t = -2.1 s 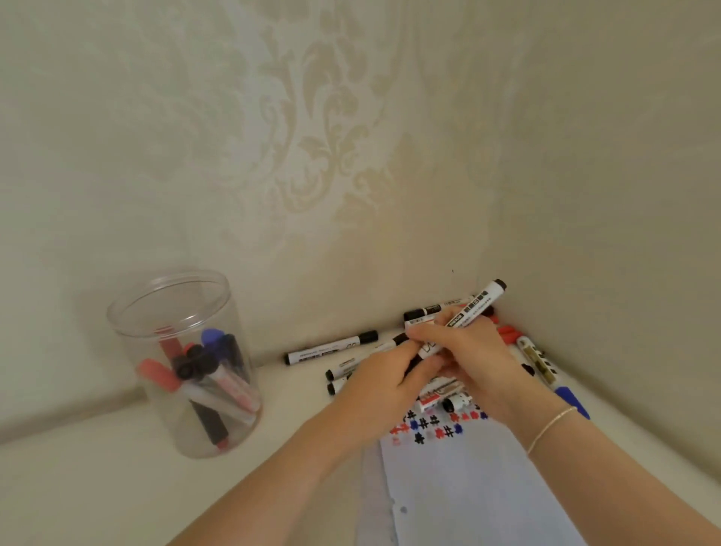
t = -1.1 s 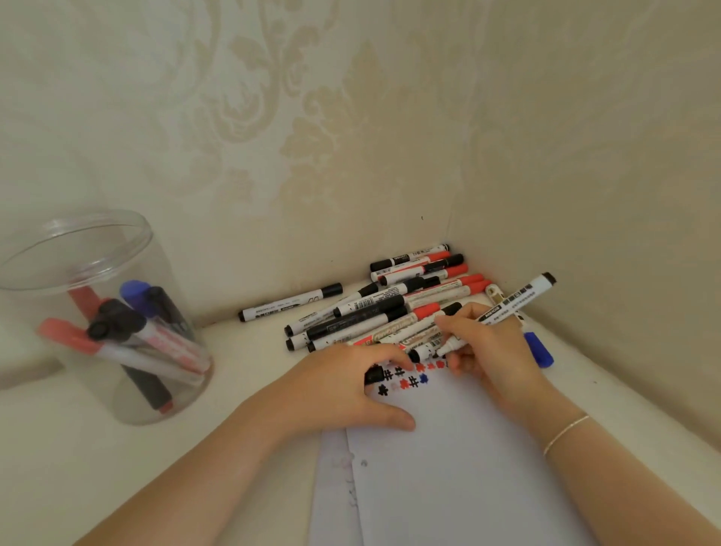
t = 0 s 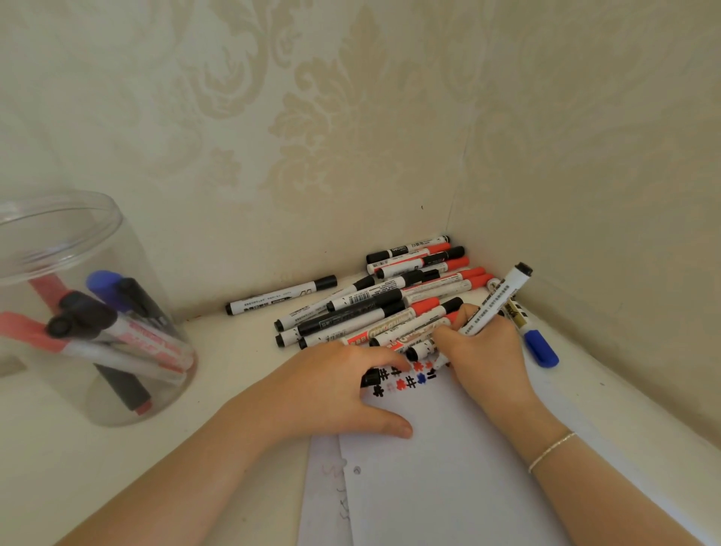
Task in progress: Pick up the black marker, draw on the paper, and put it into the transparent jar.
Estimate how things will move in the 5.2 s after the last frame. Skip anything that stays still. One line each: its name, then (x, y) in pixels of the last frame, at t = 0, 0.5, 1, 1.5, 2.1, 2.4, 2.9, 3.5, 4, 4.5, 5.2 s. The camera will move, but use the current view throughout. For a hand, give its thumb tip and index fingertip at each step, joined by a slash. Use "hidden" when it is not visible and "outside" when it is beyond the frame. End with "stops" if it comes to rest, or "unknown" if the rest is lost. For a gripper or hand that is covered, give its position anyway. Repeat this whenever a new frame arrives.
black whiteboard marker: (482, 316) (476, 314) (478, 331) (450, 341) (429, 337) (427, 335) (368, 246) outside outside (95, 226) (92, 301)
black whiteboard marker: (282, 295) (282, 295) (282, 295) (282, 295) (282, 295) (282, 295) (282, 295) (282, 295) (276, 302) (235, 251) (383, 237)
left hand: (423, 430)/(423, 358) (421, 429)/(423, 359) (394, 365)/(392, 371) (400, 370)/(387, 377) (418, 346)/(374, 379) (375, 297)/(361, 374) (333, 232)/(325, 241) outside outside (101, 244)/(126, 252) (361, 272)/(350, 300)
right hand: (437, 330)/(450, 340) (434, 332)/(449, 342) (438, 309)/(425, 329) (409, 336)/(413, 343) (443, 299)/(459, 322) (417, 300)/(401, 345) (390, 217)/(378, 247) (274, 257)/(259, 251) (264, 301)/(247, 290) (218, 250)/(220, 246) (320, 243)/(351, 245)

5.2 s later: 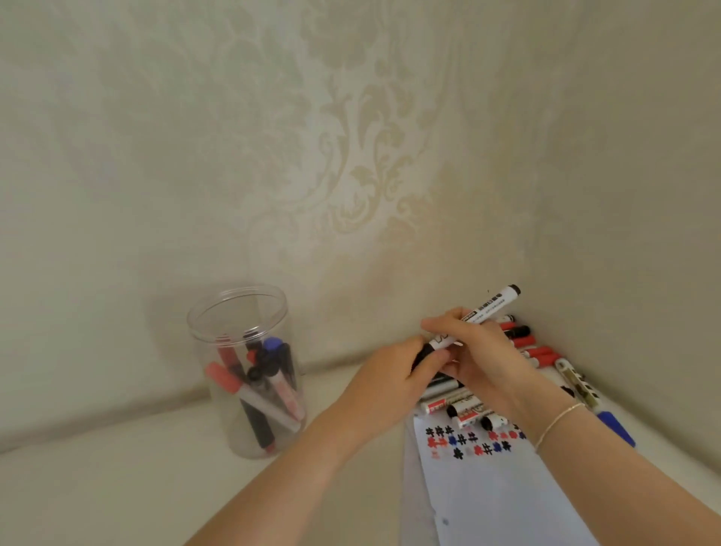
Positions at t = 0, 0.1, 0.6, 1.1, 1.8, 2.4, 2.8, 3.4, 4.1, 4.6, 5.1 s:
black whiteboard marker: (467, 323) (484, 334) (552, 357) (572, 392) (564, 397) (567, 393) (587, 400) (565, 405) (518, 403) (482, 357) (228, 244)
left hand: (451, 350)/(444, 371) (464, 356)/(465, 380) (513, 366)/(473, 409) (528, 503)/(489, 440) (525, 504)/(472, 437) (527, 504)/(475, 436) (491, 420)/(485, 427) (493, 425)/(488, 421) (495, 394)/(487, 423) (439, 337)/(444, 376) (218, 180)/(209, 190)
right hand: (419, 325)/(443, 328) (426, 341)/(445, 349) (503, 344)/(511, 371) (526, 396)/(537, 409) (525, 400)/(546, 418) (526, 402)/(534, 416) (529, 379)/(542, 399) (519, 382)/(525, 403) (528, 369)/(540, 395) (488, 321)/(494, 350) (312, 289)/(313, 295)

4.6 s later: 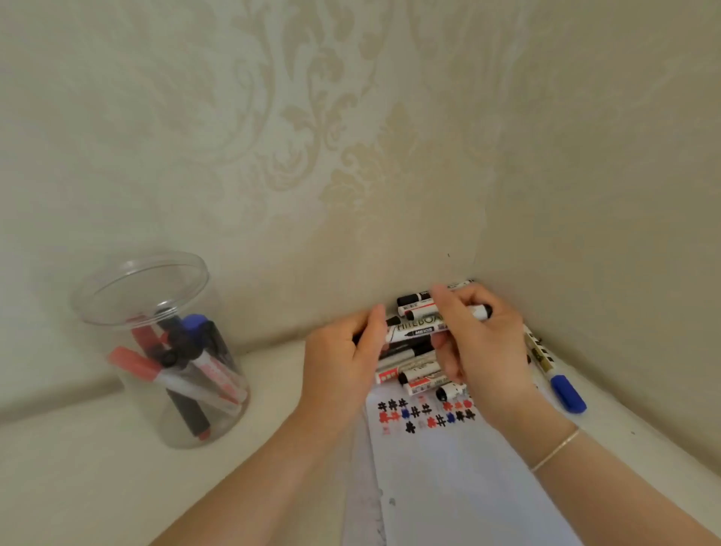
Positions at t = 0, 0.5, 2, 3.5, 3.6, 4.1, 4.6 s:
black whiteboard marker: (426, 325) (114, 199) hidden hidden hidden hidden hidden
black whiteboard marker: (353, 340) (353, 340) (465, 320) (488, 337) (489, 339) (540, 353) (515, 350)
left hand: (383, 305)/(387, 347) (73, 109)/(65, 123) (452, 344)/(453, 365) (483, 370)/(497, 408) (485, 377)/(500, 401) (494, 455)/(468, 385) (488, 456)/(467, 387)
right hand: (435, 285)/(442, 316) (236, 255)/(239, 262) (425, 312)/(440, 322) (442, 343)/(452, 368) (443, 345)/(453, 369) (481, 350)/(488, 357) (478, 366)/(499, 382)

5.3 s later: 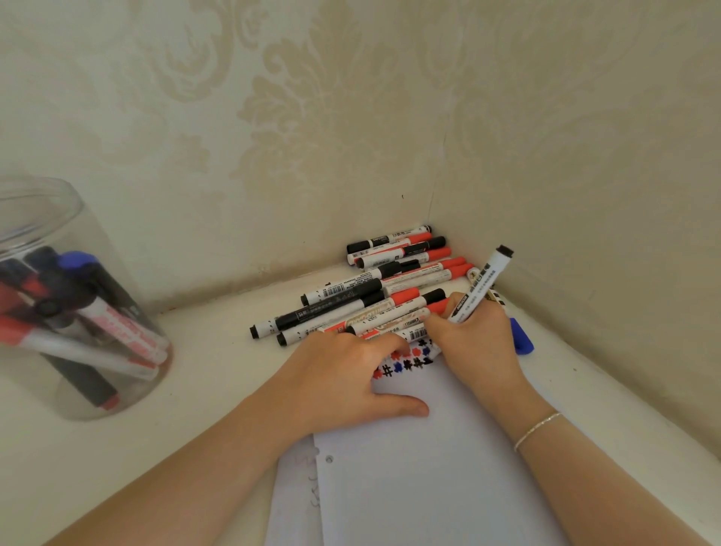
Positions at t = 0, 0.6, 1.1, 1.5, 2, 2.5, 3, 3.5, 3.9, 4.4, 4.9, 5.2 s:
black whiteboard marker: (473, 299) (511, 304) (461, 317) (438, 318) (379, 282) outside outside (31, 216) (33, 244) hidden hidden hidden
black whiteboard marker: (350, 284) (350, 284) (350, 284) (350, 284) hidden hidden hidden hidden hidden (293, 230) (363, 220) (414, 262)
left hand: (433, 404)/(416, 337) (402, 352)/(410, 322) (393, 343)/(407, 312) (400, 326)/(395, 352) (328, 266)/(327, 317) outside outside (45, 228)/(43, 220) (49, 212)/(31, 238) (282, 237)/(252, 189) (352, 239)/(364, 238) (399, 288)/(387, 323)
right hand: (428, 314)/(445, 329) (445, 282)/(452, 299) (419, 303)/(418, 321) (429, 287)/(413, 306) (361, 262)/(362, 281) outside/(8, 37) (137, 180)/(78, 160) (287, 300)/(276, 290) (292, 294)/(283, 293) (278, 222)/(258, 215) (324, 182)/(347, 187) (369, 264)/(383, 281)

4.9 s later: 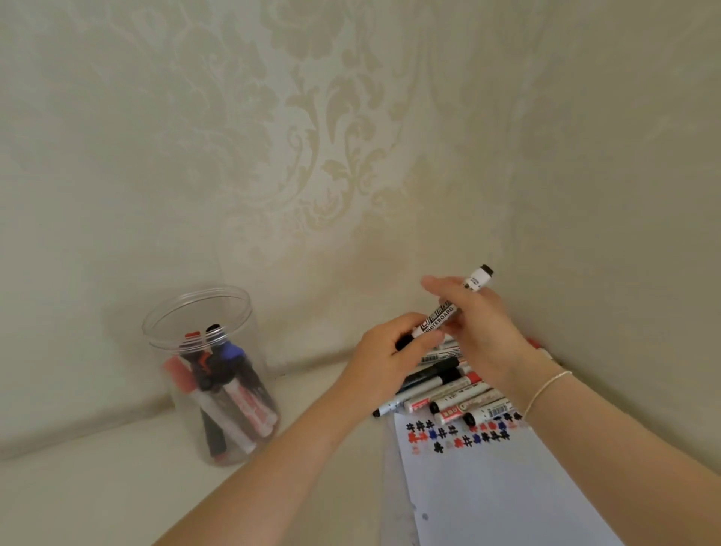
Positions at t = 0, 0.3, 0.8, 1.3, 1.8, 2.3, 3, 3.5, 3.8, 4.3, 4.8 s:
black whiteboard marker: (444, 310) (487, 344) (569, 364) (554, 388) (555, 387) (550, 387) (554, 389) (517, 398) (506, 397) (456, 348) (204, 213)
white sheet of paper: (496, 486) (496, 486) (496, 486) (534, 515) (533, 506) (527, 494) stops
left hand: (439, 327)/(447, 325) (479, 367)/(470, 396) (524, 455)/(483, 410) (535, 479)/(506, 411) (539, 480)/(503, 397) (538, 479)/(500, 397) (480, 416)/(486, 399) (484, 417)/(486, 415) (481, 395)/(486, 417) (424, 313)/(423, 356) (156, 157)/(154, 154)
right hand: (418, 285)/(433, 287) (452, 346)/(464, 360) (523, 350)/(519, 362) (526, 389)/(546, 399) (527, 394)/(537, 399) (526, 393)/(539, 398) (525, 362)/(515, 378) (489, 391)/(489, 398) (527, 353)/(513, 381) (461, 317)/(471, 342) (270, 270)/(267, 252)

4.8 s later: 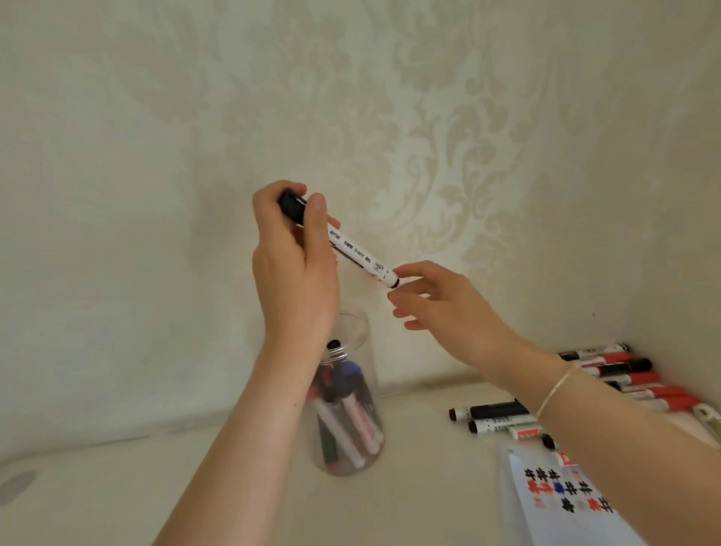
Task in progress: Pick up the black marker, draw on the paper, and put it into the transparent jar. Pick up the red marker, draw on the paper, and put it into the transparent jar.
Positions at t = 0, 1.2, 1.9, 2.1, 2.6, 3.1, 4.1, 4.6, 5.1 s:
black whiteboard marker: (340, 241) (462, 343) hidden hidden hidden hidden hidden hidden hidden
red whiteboard marker: hidden hidden (630, 442) (635, 449) (625, 379) (687, 394) outside outside outside
transparent plastic jar: (341, 394) (441, 402) (441, 392) stops
white sheet of paper: (569, 509) (569, 509) (569, 509) (569, 509) (569, 509) (569, 509) outside outside outside
left hand: (311, 196)/(308, 192) (476, 348)/(465, 361) (616, 428)/(633, 419) (583, 452)/(599, 434) (588, 388)/(571, 338) (645, 419)/(636, 399) (708, 515)/(651, 503) (647, 479)/(634, 476) (646, 481)/(631, 483)
right hand: (389, 293)/(385, 275) (472, 304)/(458, 323) (651, 441)/(634, 452) (647, 440)/(613, 447) (655, 389)/(643, 387) (597, 392)/(640, 405) (694, 379)/outside (690, 452)/outside (689, 458)/(711, 470)

